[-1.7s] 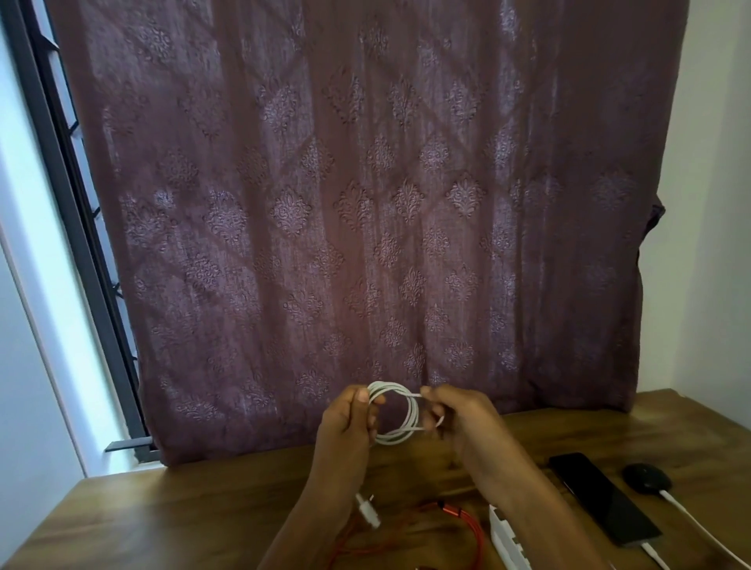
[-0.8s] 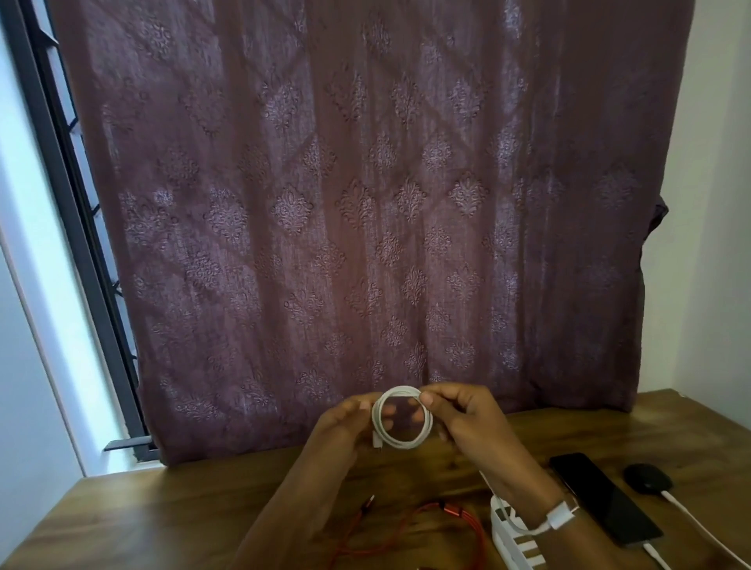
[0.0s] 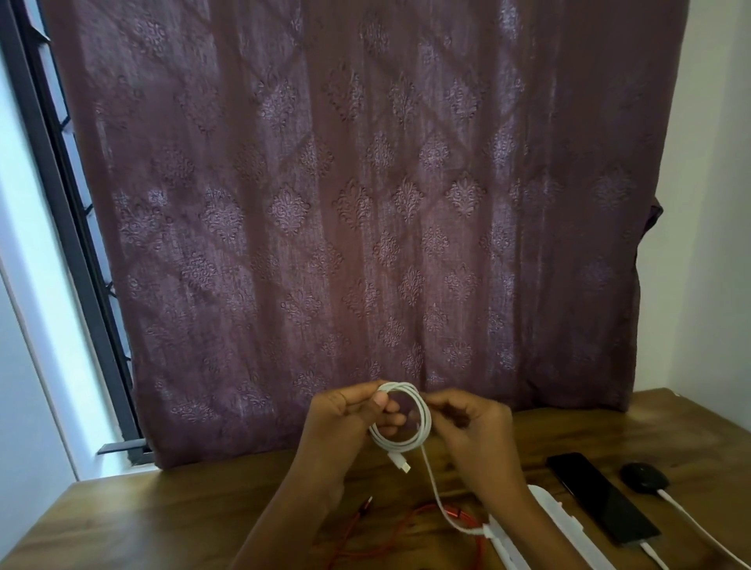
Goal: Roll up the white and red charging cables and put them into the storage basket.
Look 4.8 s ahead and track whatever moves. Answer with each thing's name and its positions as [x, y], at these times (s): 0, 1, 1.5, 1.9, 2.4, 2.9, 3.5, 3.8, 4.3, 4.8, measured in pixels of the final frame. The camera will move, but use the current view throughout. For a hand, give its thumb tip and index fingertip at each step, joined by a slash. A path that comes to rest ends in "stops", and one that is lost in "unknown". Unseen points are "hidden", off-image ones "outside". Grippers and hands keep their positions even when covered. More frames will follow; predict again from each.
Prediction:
white charging cable: [400, 417] [399, 439] [403, 434] [390, 432] [410, 441] [401, 419] [405, 420] [391, 416] [402, 425] [403, 424]
left hand: [383, 395]/[397, 385] [392, 409]/[402, 394] [392, 403]/[408, 391] [381, 403]/[393, 396] [406, 409]/[424, 404] [388, 391]/[395, 377] [386, 397]/[398, 390] [366, 393]/[376, 382] [400, 404]/[391, 343] [391, 410]/[404, 391]
right hand: [420, 410]/[406, 396] [411, 417]/[415, 410] [415, 413]/[417, 426] [431, 402]/[426, 417] [427, 404]/[417, 400] [407, 418]/[396, 422] [416, 413]/[414, 413] [415, 406]/[407, 417] [424, 404]/[416, 408] [431, 400]/[425, 398]

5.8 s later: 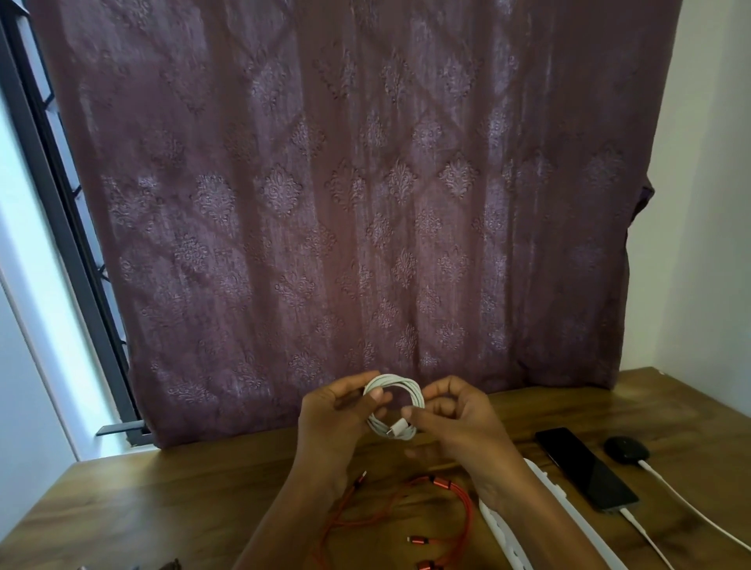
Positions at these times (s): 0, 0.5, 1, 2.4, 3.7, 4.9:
white charging cable: [393, 407] [477, 467] [587, 564] hidden hidden hidden
red charging cable: [411, 490] [411, 490] [411, 490] [411, 490] [360, 428] [364, 273]
left hand: [382, 395]/[384, 376] [457, 449]/[457, 434] [551, 552]/[545, 519] [484, 564]/[450, 510] [389, 427]/[396, 426] [354, 241]/[373, 234]
right hand: [402, 411]/[413, 400] [496, 464]/[499, 460] [610, 563]/[608, 560] [533, 537]/[525, 515] [399, 410]/[386, 411] [390, 327]/[382, 296]

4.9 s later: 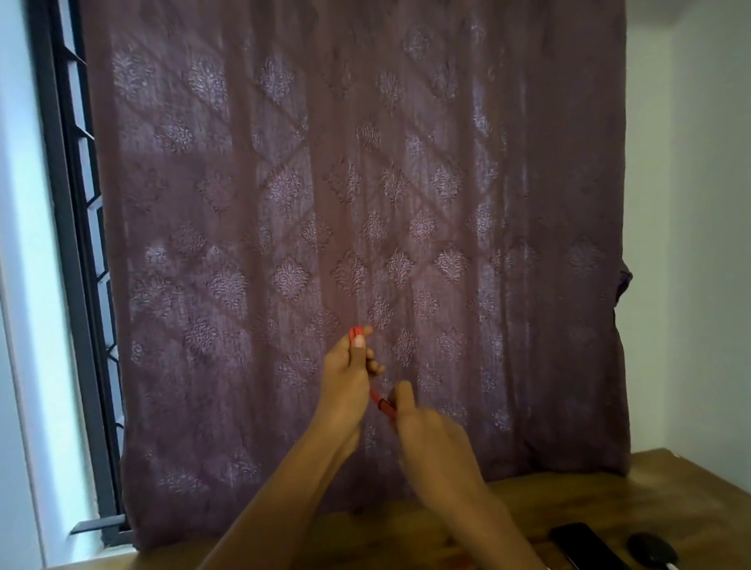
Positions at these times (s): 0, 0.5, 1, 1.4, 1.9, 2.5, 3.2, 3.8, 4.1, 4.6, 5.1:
red charging cable: [377, 396] [399, 388] [424, 383] [356, 357] [384, 410] [397, 383] [381, 404] [394, 389] [370, 383] [389, 447] [410, 423]
left hand: [359, 333]/[377, 325] [401, 369]/[423, 391] [411, 350]/[452, 359] [345, 326]/[369, 319] [386, 379]/[408, 404] [375, 344]/[421, 356] [381, 402]/[400, 406] [375, 365]/[416, 362] [357, 357]/[388, 353] [395, 411]/[410, 436] [390, 377]/[431, 404]
right hand: [394, 417]/[386, 384] [386, 382]/[414, 369] [428, 329]/[430, 363] [394, 433]/[395, 439] [393, 386]/[395, 388] [428, 383]/[410, 381] [384, 421]/[375, 415] [430, 368]/[418, 366] [398, 436]/[386, 417] [398, 423]/[390, 424] [419, 393]/[401, 388]

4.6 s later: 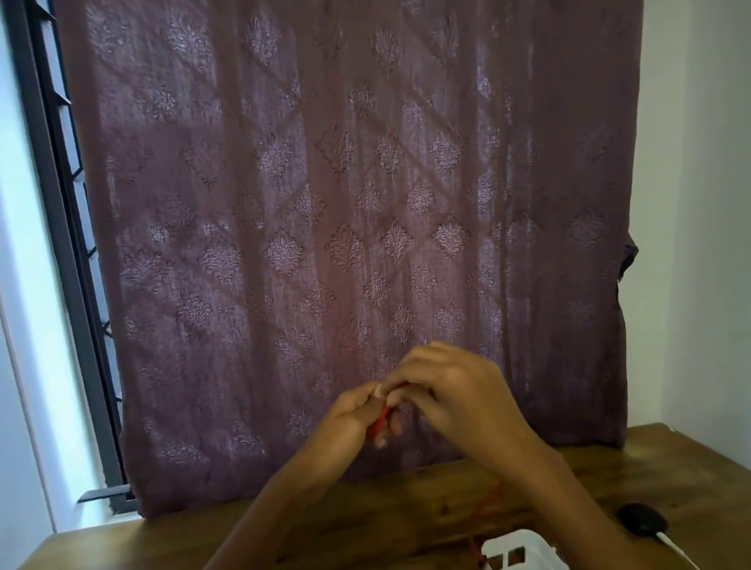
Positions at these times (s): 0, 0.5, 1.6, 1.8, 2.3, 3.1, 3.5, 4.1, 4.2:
red charging cable: [379, 421] [401, 396] [378, 425] [388, 423] [379, 407] [383, 428] [378, 425] stops
left hand: [387, 385]/[401, 410] [380, 350]/[421, 377] [381, 381]/[403, 422] [378, 370]/[409, 413] [353, 359]/[378, 386] [375, 376]/[384, 419] [377, 381]/[377, 421] [381, 387]/[388, 403] [381, 383]/[388, 402]
right hand: [388, 396]/[380, 397] [411, 367]/[393, 362] [391, 382]/[376, 383] [401, 366]/[383, 361] [397, 391]/[372, 394] [387, 423]/[384, 418] [394, 408]/[402, 400] [412, 388]/[426, 413] [412, 388]/[422, 410]

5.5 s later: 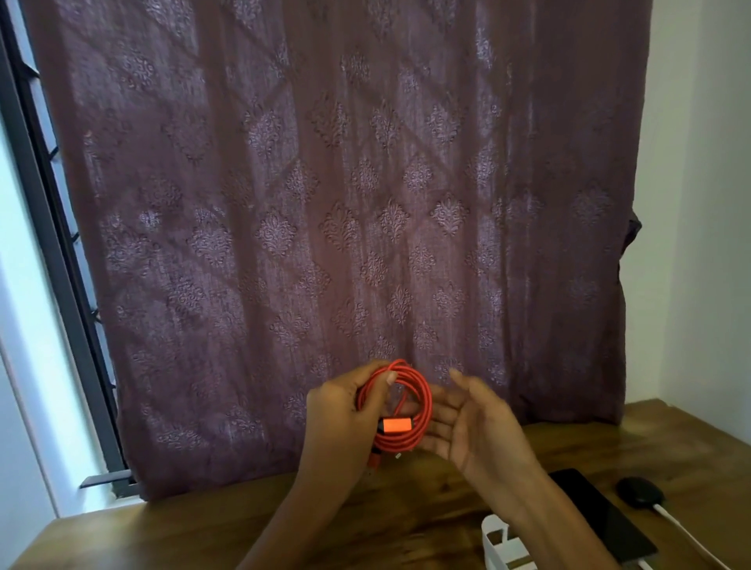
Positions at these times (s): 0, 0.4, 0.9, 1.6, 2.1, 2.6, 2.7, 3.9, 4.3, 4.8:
red charging cable: [394, 407] [402, 416] [392, 406] [411, 409] [409, 405] [426, 434] [449, 460] outside outside [690, 453]
white plastic storage basket: [506, 549] [506, 549] [506, 549] [506, 549] [506, 549] [506, 549] [506, 549] [506, 549] [506, 549] [610, 526]
left hand: [391, 374]/[403, 363] [394, 381]/[409, 374] [387, 378]/[389, 364] [400, 388]/[410, 366] [396, 383]/[392, 352] [417, 414]/[410, 415] [434, 432]/[432, 439] outside/[497, 535] outside/[495, 535] outside/[496, 534]
right hand: [427, 384]/[405, 392] [422, 405]/[398, 393] [411, 395]/[409, 425] [446, 405]/[434, 396] [427, 413]/[411, 418] [446, 436]/[424, 450] [468, 460]/[446, 469] [538, 565]/[540, 567] outside/[551, 567] [557, 555]/[562, 534]

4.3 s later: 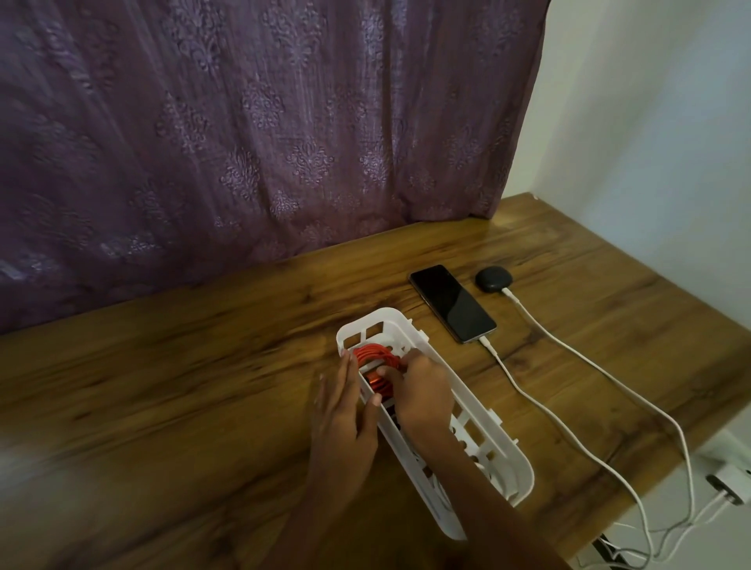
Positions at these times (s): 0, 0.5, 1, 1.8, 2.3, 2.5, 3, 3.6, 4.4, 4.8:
red charging cable: [377, 368] [540, 240] stops
white plastic storage basket: [432, 423] [428, 422] [422, 419] [475, 387] [618, 270] [641, 250] [612, 256] [621, 250] stops
left hand: [376, 387]/[347, 347] [390, 394]/[347, 348] [427, 441]/[383, 391] [482, 416]/[445, 355] [648, 274]/[611, 227] [667, 253]/[635, 217] [634, 264]/[610, 238] [632, 248]/[600, 229] [671, 245]/[631, 216] [697, 281]/[645, 237]
right hand: [392, 365]/[404, 357] [407, 357]/[417, 335] [479, 423]/[473, 391] [570, 401]/[550, 383] [744, 264]/[736, 251] [741, 242]/[739, 234] [669, 267]/[676, 255] [637, 310]/[640, 271] [660, 286]/[652, 260] [697, 305]/[691, 271]

